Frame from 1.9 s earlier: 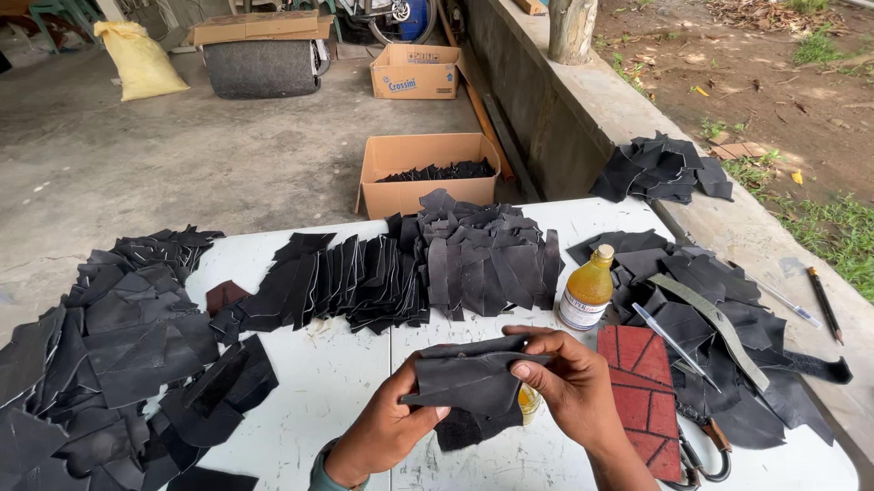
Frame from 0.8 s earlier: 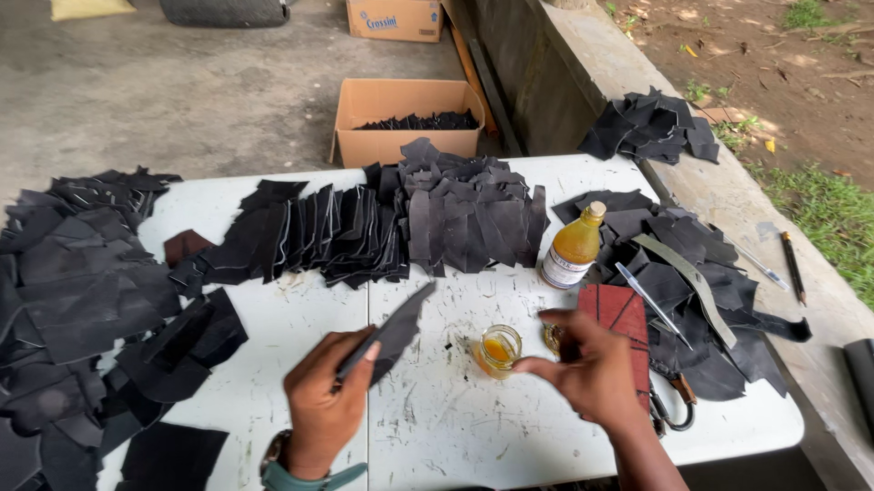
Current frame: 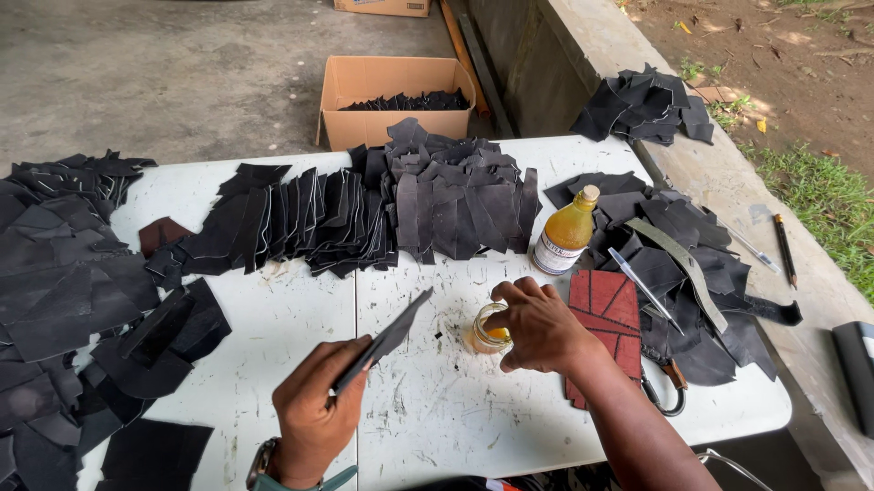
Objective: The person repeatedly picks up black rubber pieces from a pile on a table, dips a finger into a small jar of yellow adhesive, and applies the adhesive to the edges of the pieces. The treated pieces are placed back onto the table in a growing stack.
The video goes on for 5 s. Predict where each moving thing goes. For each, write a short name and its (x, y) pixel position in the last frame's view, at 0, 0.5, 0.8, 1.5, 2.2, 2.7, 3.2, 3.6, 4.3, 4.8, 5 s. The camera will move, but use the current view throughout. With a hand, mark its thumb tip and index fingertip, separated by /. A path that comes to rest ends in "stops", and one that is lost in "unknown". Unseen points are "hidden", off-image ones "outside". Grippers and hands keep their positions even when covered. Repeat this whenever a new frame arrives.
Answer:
bunch of black rubber pieces: (388, 338) (422, 349) (439, 345) (435, 349) (434, 347) (447, 363) (408, 344) (413, 345) (435, 347) (439, 345) (441, 341)
left hand: (366, 359)/(362, 337) (402, 367)/(407, 338) (419, 360)/(422, 336) (414, 360)/(416, 338) (414, 360)/(414, 339) (422, 374)/(416, 353) (393, 355)/(388, 340) (393, 359)/(389, 341) (414, 360)/(416, 339) stops
right hand: (506, 374)/(482, 336) (541, 381)/(520, 337) (519, 388)/(502, 314) (484, 388)/(468, 333) (485, 374)/(471, 331) (470, 358)/(503, 271) (499, 373)/(500, 315) (514, 372)/(486, 337) (533, 440)/(499, 312) (483, 451)/(455, 347) (466, 459)/(432, 362)

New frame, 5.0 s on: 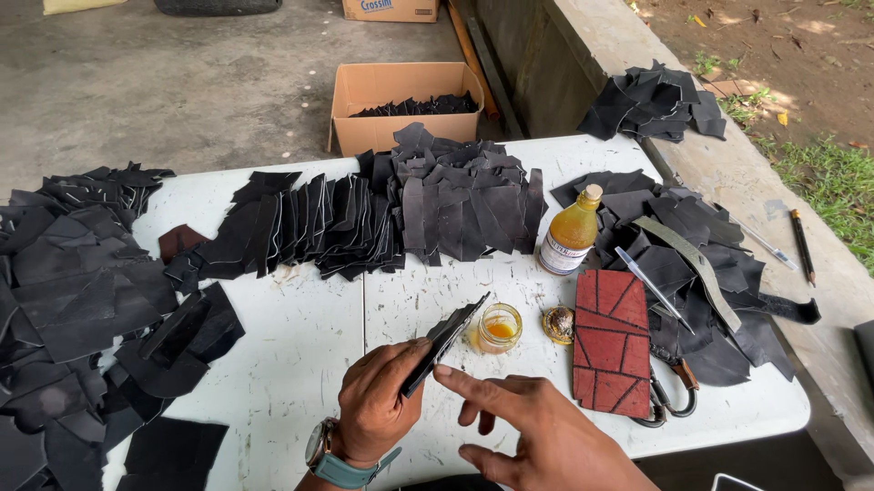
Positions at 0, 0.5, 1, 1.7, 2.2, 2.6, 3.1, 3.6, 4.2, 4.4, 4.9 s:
bunch of black rubber pieces: (442, 341) (445, 333) (449, 337) (456, 354) (448, 357) (445, 351) (428, 347) (439, 349) (443, 345) (447, 348) (448, 350)
left hand: (420, 357)/(422, 336) (407, 362)/(427, 329) (421, 357)/(430, 333) (427, 368)/(439, 337) (427, 378)/(418, 349) (410, 372)/(421, 348) (396, 363)/(401, 344) (407, 372)/(408, 359) (420, 362)/(413, 366) (422, 363)/(415, 371) (424, 364)/(415, 376)
right hand: (466, 457)/(432, 361) (461, 453)/(426, 383) (460, 412)/(464, 365) (442, 378)/(497, 322) (446, 397)/(490, 345) (450, 423)/(451, 372) (514, 360)/(500, 326) (511, 350)/(502, 324) (488, 444)/(470, 344) (463, 457)/(424, 390) (466, 428)/(444, 394)

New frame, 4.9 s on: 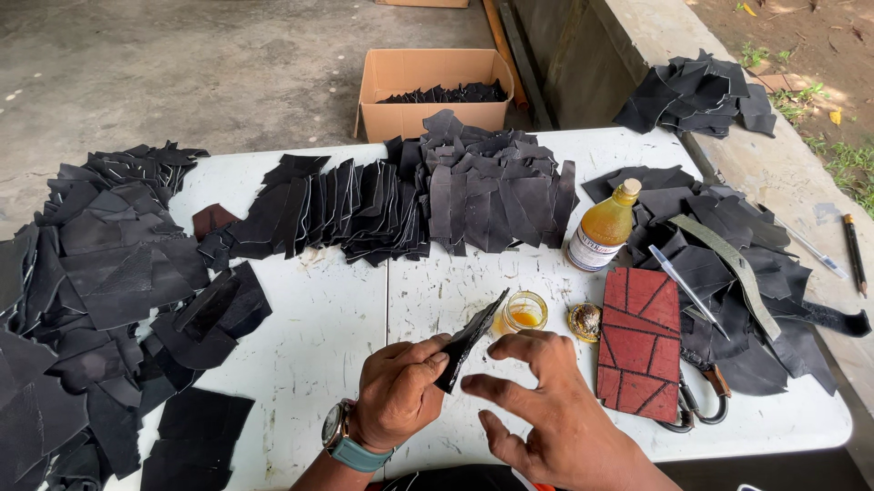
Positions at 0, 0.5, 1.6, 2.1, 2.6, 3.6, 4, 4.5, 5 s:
bunch of black rubber pieces: (468, 340) (445, 342) (457, 351) (460, 348) (464, 339) (476, 360) (473, 356) (477, 355) (470, 364)
left hand: (444, 353)/(435, 364) (411, 356)/(406, 366) (424, 363)/(418, 372) (427, 357)/(422, 370) (436, 353)/(429, 364) (449, 380)/(446, 357) (443, 391)/(444, 371) (433, 383)/(444, 366) (428, 385)/(434, 379)
right hand: (484, 418)/(464, 383) (540, 363)/(523, 313) (525, 409)/(500, 332) (501, 416)/(473, 367) (493, 421)/(464, 390) (484, 385)/(518, 323) (476, 432)/(479, 390) (478, 441)/(478, 398) (491, 434)/(490, 376)

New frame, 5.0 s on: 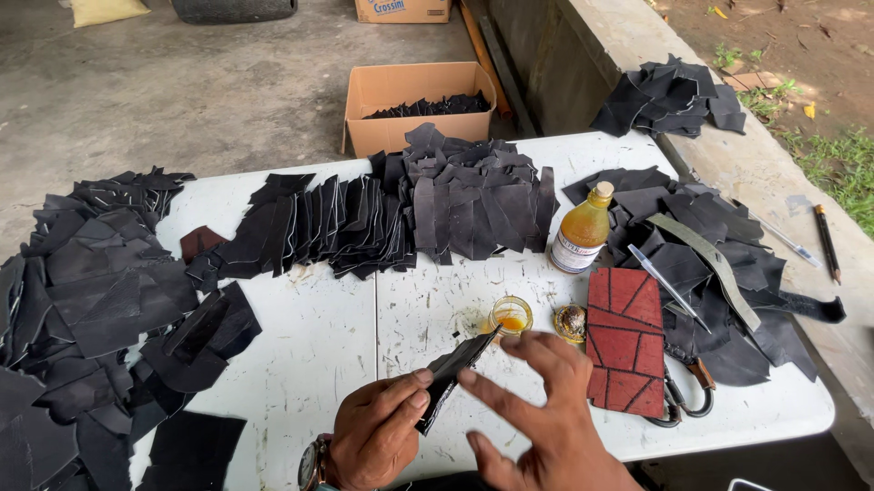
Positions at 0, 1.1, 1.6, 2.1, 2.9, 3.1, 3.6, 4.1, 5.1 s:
bunch of black rubber pieces: (452, 372) (417, 387) (392, 342) (419, 322) (391, 318) stops
bunch of black rubber pieces: (262, 236) (262, 236) (262, 236) (262, 236) (262, 236) (258, 231) (242, 222) (368, 327) (444, 345)
left hand: (414, 396)/(418, 389) (391, 348)/(382, 350) (423, 307)/(420, 299) (439, 289)/(432, 274) (288, 281)/(270, 270) (280, 244)/(258, 232) (225, 235)/(228, 235) (337, 301)/(349, 286) (416, 339)/(410, 343)
right hand: (477, 441)/(472, 383) (543, 350)/(578, 284) (538, 350)/(572, 288) (530, 358)/(552, 298) (505, 352)/(532, 298) (508, 341)/(524, 297) (499, 342)/(519, 291) (447, 338)/(482, 249) (479, 333)/(510, 260)

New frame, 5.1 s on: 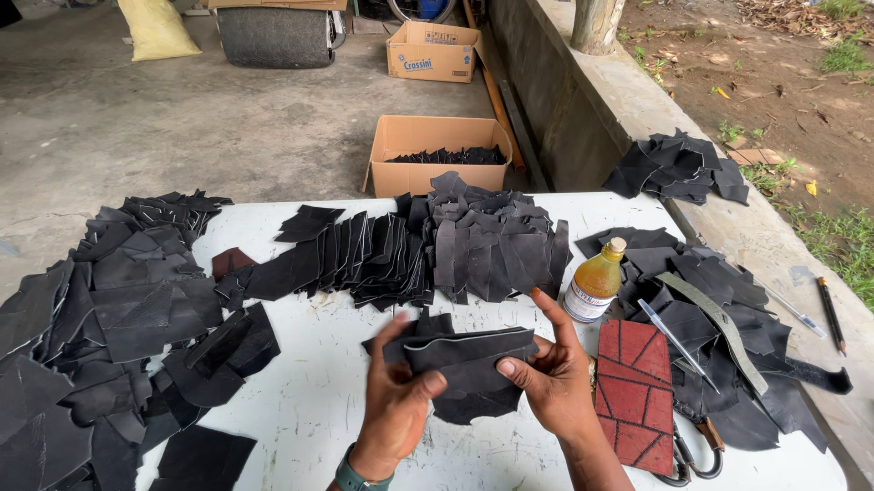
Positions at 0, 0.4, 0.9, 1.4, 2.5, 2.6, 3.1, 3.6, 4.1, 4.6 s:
bunch of black rubber pieces: (471, 368) (463, 362) (442, 366) (447, 372) (456, 378) (454, 382) (444, 379) (445, 380) (454, 379) (456, 381)
left hand: (442, 361)/(435, 365) (443, 373)/(440, 357) (422, 378)/(413, 377) (423, 382)/(417, 384) (431, 384)/(426, 388) (430, 385)/(425, 389) (423, 385)/(417, 391) (426, 387)/(422, 391) (433, 387)/(431, 392) (432, 387)/(430, 390)
right hand: (503, 361)/(535, 294) (520, 370)/(550, 298) (535, 409)/(515, 372) (548, 403)/(542, 358) (494, 411)/(491, 346) (494, 409)/(490, 352) (541, 399)/(523, 348) (563, 391)/(534, 355) (518, 398)/(511, 336) (508, 416)/(502, 358)

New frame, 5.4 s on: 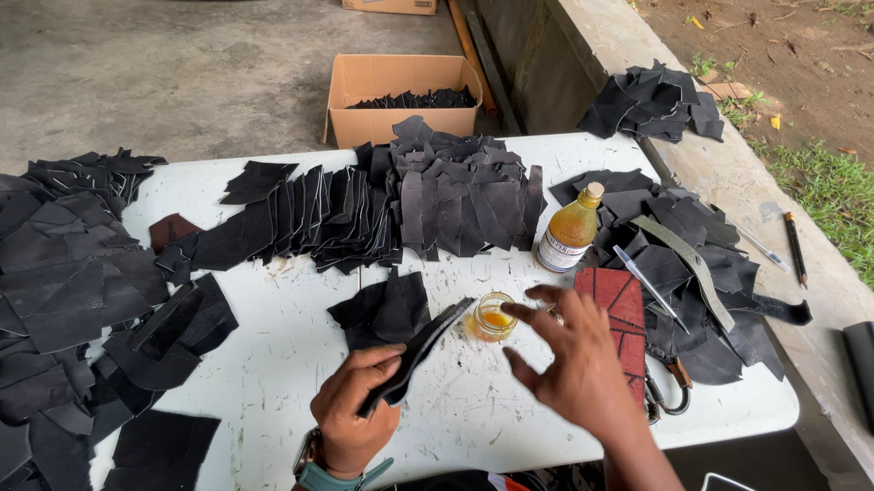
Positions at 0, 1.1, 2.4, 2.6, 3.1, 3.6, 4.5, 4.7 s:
bunch of black rubber pieces: (417, 355) (420, 354) (421, 354) (419, 349) (422, 347) (425, 344) stops
left hand: (394, 361)/(389, 364) (401, 360)/(396, 361) (400, 361)/(399, 356) (404, 355)/(397, 354) (401, 359)/(400, 351) (403, 359)/(401, 341) stops
right hand: (511, 354)/(508, 305) (492, 415)/(493, 308) (464, 382)/(453, 310) (450, 410)/(436, 346) (453, 391)/(427, 349) (504, 338)/(497, 313) (419, 473)/(406, 419) (420, 442)/(410, 385)

